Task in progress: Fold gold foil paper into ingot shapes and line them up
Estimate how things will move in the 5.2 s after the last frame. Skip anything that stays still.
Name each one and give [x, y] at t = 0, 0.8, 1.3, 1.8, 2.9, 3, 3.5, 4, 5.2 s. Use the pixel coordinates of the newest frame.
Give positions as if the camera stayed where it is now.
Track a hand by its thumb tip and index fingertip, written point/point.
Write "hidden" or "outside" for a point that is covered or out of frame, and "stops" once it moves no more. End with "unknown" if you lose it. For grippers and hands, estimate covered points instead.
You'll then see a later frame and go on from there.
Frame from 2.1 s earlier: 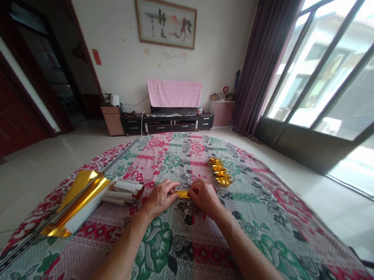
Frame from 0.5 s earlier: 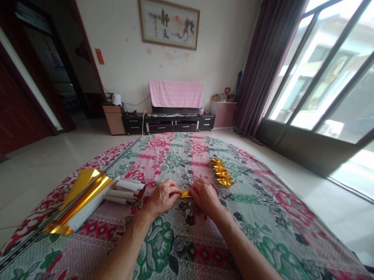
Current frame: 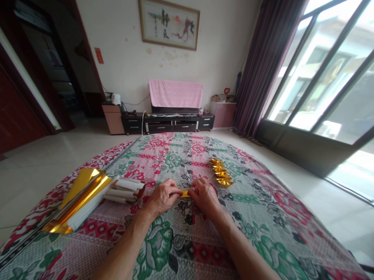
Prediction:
left hand: [178, 193]/[183, 194] [178, 193]/[183, 194] [178, 193]/[183, 194] [178, 193]/[183, 194] [177, 192]/[182, 194] [177, 192]/[182, 194] [176, 193]/[180, 194] [176, 193]/[182, 195] [169, 191]/[178, 190]

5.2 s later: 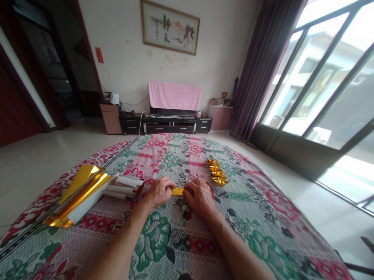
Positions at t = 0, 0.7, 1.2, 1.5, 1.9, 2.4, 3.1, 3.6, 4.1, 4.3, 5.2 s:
small gold foil sheet with white backing: [178, 191] [179, 191] [179, 191] [180, 191] [180, 185] [180, 183] [180, 187] [181, 189] [181, 188] [181, 189] [177, 188]
left hand: [167, 188]/[176, 188] [167, 189]/[176, 187] [173, 189]/[178, 189] [174, 189]/[177, 189] [175, 185]/[179, 185] [175, 185]/[179, 186] [171, 190]/[178, 191] [173, 192]/[177, 193] [174, 189]/[175, 192] [173, 188]/[174, 192] [172, 183]/[177, 184]
right hand: [186, 190]/[186, 190] [187, 189]/[187, 191] [186, 188]/[185, 189] [186, 187]/[184, 189] [186, 188]/[183, 185] [186, 189]/[183, 187] [185, 191]/[182, 194] [185, 196]/[184, 198] [187, 192]/[186, 197] [187, 192]/[186, 197] [182, 194]/[178, 196]

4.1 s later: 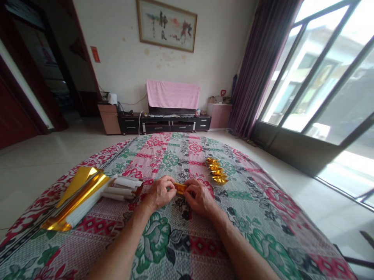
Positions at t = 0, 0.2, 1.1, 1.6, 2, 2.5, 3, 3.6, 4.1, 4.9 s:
small gold foil sheet with white backing: [181, 188] [181, 189] [177, 188] [177, 185] [175, 185] [172, 185] [173, 184] stops
left hand: [173, 189]/[174, 192] [173, 188]/[174, 192] [172, 183]/[176, 184] [174, 186]/[173, 190] [169, 183]/[171, 183] [168, 181]/[172, 177] [170, 182]/[173, 179] [171, 185]/[175, 186] stops
right hand: [187, 192]/[185, 197] [187, 192]/[185, 197] [181, 194]/[177, 196] [178, 194]/[178, 194] [179, 192]/[176, 193] [176, 193]/[173, 189] [175, 195]/[172, 189] stops

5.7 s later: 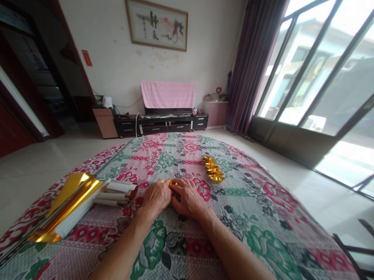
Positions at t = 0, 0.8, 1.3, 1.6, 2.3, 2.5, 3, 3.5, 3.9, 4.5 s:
small gold foil sheet with white backing: [171, 183] [170, 183] [170, 183] [169, 189] [169, 191] stops

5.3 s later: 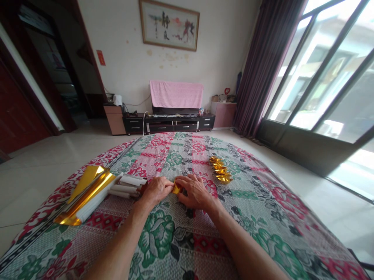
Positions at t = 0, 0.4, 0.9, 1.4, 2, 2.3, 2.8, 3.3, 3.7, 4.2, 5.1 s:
small gold foil sheet with white backing: [176, 189] [177, 189] [175, 190] [176, 189] [177, 187] [176, 186] [177, 184] [177, 184] [177, 182] stops
left hand: [171, 186]/[172, 191] [171, 188]/[172, 192] [170, 191]/[171, 192] [170, 191]/[172, 192] [170, 191]/[169, 197] [170, 191]/[169, 197] [170, 191]/[172, 191] [171, 191]/[173, 190] [172, 191]/[171, 195] [172, 186]/[169, 193] [171, 185]/[172, 179]
right hand: [181, 195]/[174, 184] [180, 195]/[175, 185] [180, 195]/[173, 186] [178, 195]/[173, 184] [175, 195]/[174, 182] [175, 195]/[175, 181] [183, 193]/[178, 173] [181, 185]/[182, 181] [178, 186]/[182, 181] [177, 186]/[178, 180] [176, 187]/[177, 182]

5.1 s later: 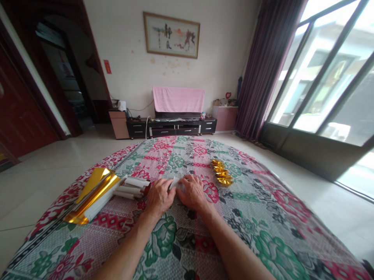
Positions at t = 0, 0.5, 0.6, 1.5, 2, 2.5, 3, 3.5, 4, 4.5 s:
left hand: [173, 187]/[174, 181] [169, 186]/[174, 184] [169, 186]/[174, 184] [171, 186]/[175, 184] [169, 185]/[173, 183] [167, 185]/[171, 182] [166, 186]/[171, 183] [166, 187]/[172, 183] [166, 185]/[170, 182] [170, 189]/[176, 190]

